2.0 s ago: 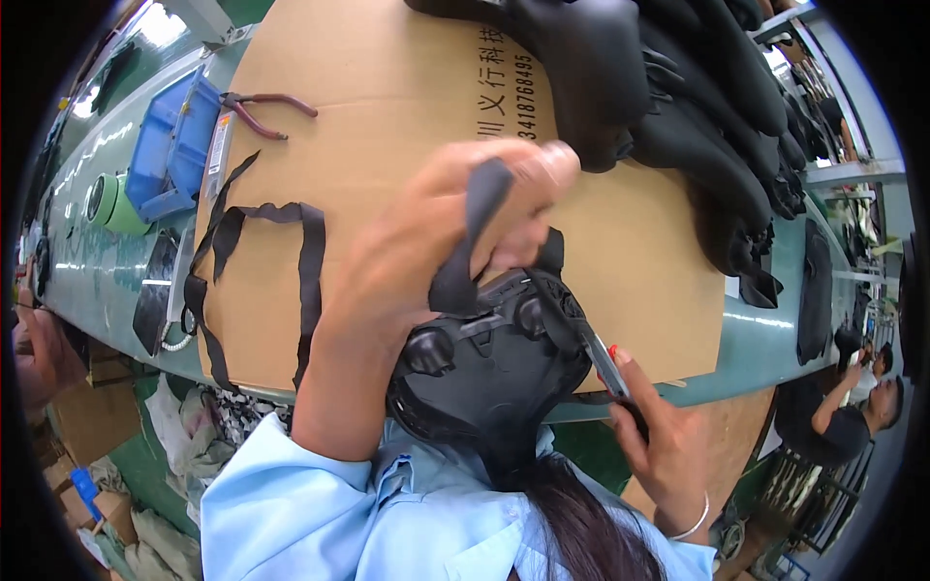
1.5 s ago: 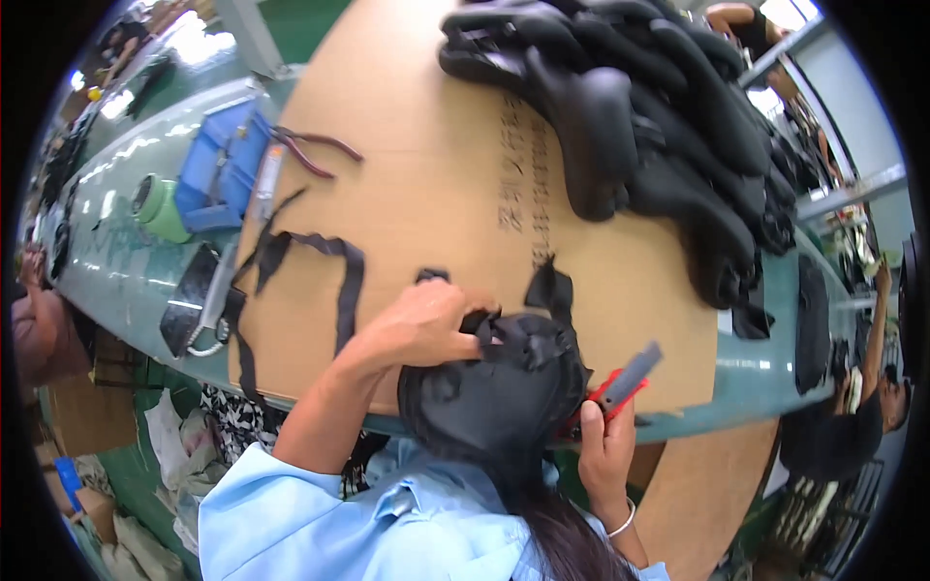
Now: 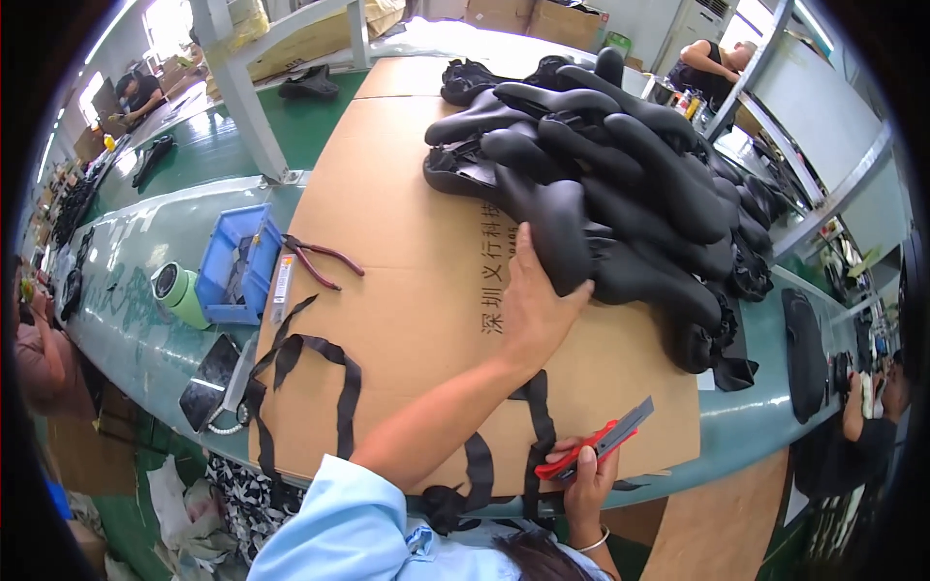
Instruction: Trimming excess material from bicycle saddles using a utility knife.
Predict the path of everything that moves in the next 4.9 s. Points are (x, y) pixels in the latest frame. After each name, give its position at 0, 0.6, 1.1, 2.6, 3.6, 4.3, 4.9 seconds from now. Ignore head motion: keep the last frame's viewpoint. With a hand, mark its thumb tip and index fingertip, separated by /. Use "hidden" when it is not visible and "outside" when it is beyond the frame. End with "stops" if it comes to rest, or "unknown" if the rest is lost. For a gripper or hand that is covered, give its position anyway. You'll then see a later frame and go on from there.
red utility knife: (599, 440) (599, 428) (517, 354) (564, 448) (546, 447) (561, 481) (578, 477)
black bicycle saddle: (549, 225) (473, 363) (453, 364) (471, 360) (476, 362) (480, 396) (480, 407)
left hand: (579, 286)/(519, 225) (436, 319)/(426, 307) (505, 367)/(493, 378) (532, 432)/(521, 422) (480, 399)/(477, 392) (527, 413)/(519, 406) (511, 316)/(509, 295)
right hand: (586, 446)/(583, 437) (578, 441)/(588, 429) (518, 389)/(534, 361) (591, 477)/(573, 432) (561, 468)/(529, 430) (571, 480)/(578, 440) (546, 497)/(551, 466)

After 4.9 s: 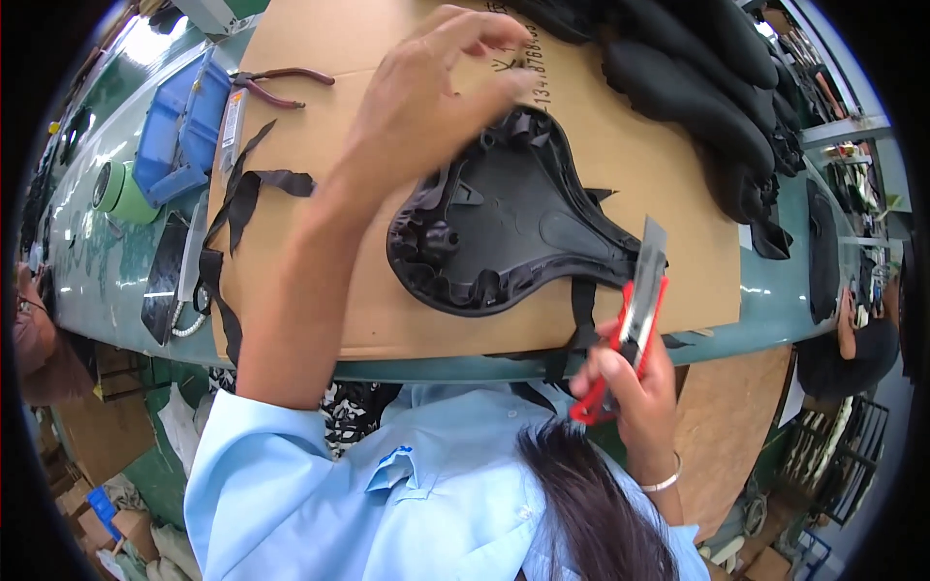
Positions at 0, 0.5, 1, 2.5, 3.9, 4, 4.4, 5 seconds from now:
red utility knife: (631, 327) (598, 177) (584, 288) (570, 279) (612, 287) (614, 302) (634, 357) (624, 223)
black bicycle saddle: (501, 225) (472, 221) (470, 226) (462, 208) (490, 348) (500, 345) (516, 335) (508, 316)
long curled black strip: hidden hidden hidden (535, 24) (501, 136) (482, 75) outside (414, 119)
left hand: (543, 90)/(533, 71) (531, 244)/(501, 250) (542, 280)/(535, 285) outside/(547, 1) (459, 66)/(487, 106) (442, 3)/(474, 42) (284, 34)/(286, 40) (562, 245)/(540, 231)
right hand: (594, 354)/(592, 311) (579, 211)/(581, 193) (619, 350)/(612, 284) (566, 303)/(582, 242) (630, 317)/(601, 258) (637, 340)/(620, 277) (610, 390)/(651, 334) (587, 279)/(631, 212)

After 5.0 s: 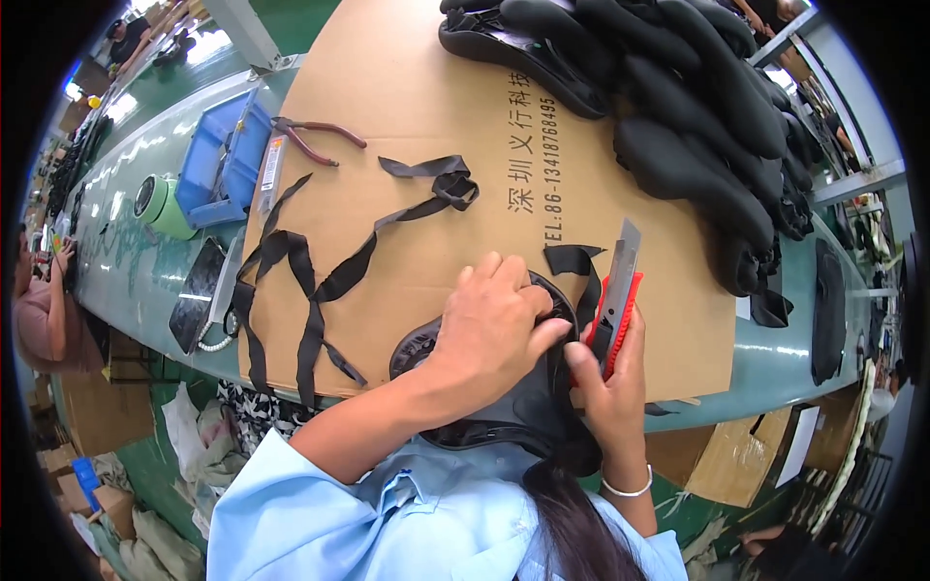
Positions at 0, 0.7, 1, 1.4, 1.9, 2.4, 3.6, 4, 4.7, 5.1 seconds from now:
red utility knife: (615, 302) (592, 413) (626, 367) (732, 321) (642, 358) (642, 353) (617, 306) (590, 353) (607, 415) (647, 426)
black bicycle saddle: (501, 378) (508, 369) (511, 365) (385, 42) outside outside outside hidden hidden hidden
black saddle with green sticker: (523, 61) (523, 61) (523, 61) (523, 61) (523, 61) (453, 81) (500, 280) (501, 281) (509, 256) (521, 270)
small black scrap: hidden (506, 250) (487, 196) (487, 196) (487, 196) (487, 196) hidden hidden hidden hidden
left hand: (554, 321)/(537, 306) (471, 240)/(478, 249) (464, 315)/(453, 285) (316, 35)/(331, 39) outside (394, 45)/(408, 55) (551, 294)/(534, 295) (540, 307)/(524, 310) (597, 344)/(576, 340) (548, 465)/(555, 442)
right hand: (575, 352)/(623, 291) (589, 450)/(608, 399) (590, 396)/(611, 367) (716, 330)/(730, 308) (625, 363)/(635, 352) (627, 360)/(639, 343) (598, 337)/(630, 283) (594, 383)/(598, 332) (602, 449)/(619, 398) (630, 443)/(661, 407)

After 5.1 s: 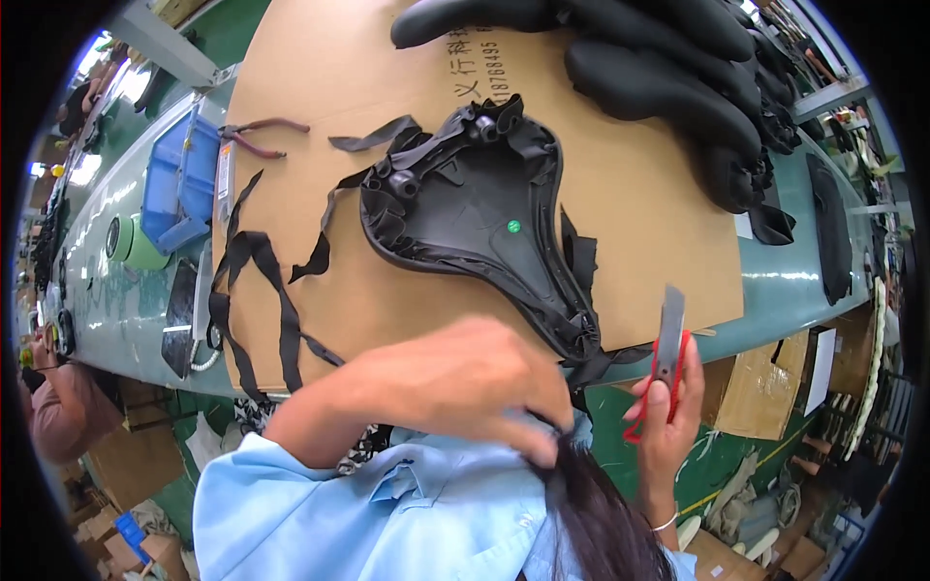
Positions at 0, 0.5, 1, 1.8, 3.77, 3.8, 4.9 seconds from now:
red utility knife: (663, 366) (589, 327) (684, 302) (614, 368) (555, 228) (554, 230) (557, 266)
black saddle with green sticker: (480, 211) (477, 204) (468, 230) (468, 255) (416, 244) (416, 240) (411, 232)
black strip of saddle cover: hidden hidden hidden hidden (467, 141) (456, 125) (478, 198)
left hand: (550, 426)/(556, 398) (515, 266)/(500, 257) (529, 277)/(516, 272) (517, 121)/(515, 128) (471, 69)/(466, 107) (452, 51)/(451, 90) (481, 190)/(464, 182)
right hand: (647, 387)/(674, 343) (603, 362)/(579, 319) (675, 347)/(672, 289) (591, 408)/(576, 351) (559, 264)/(552, 197) (561, 275)/(557, 206) (566, 302)/(557, 240)

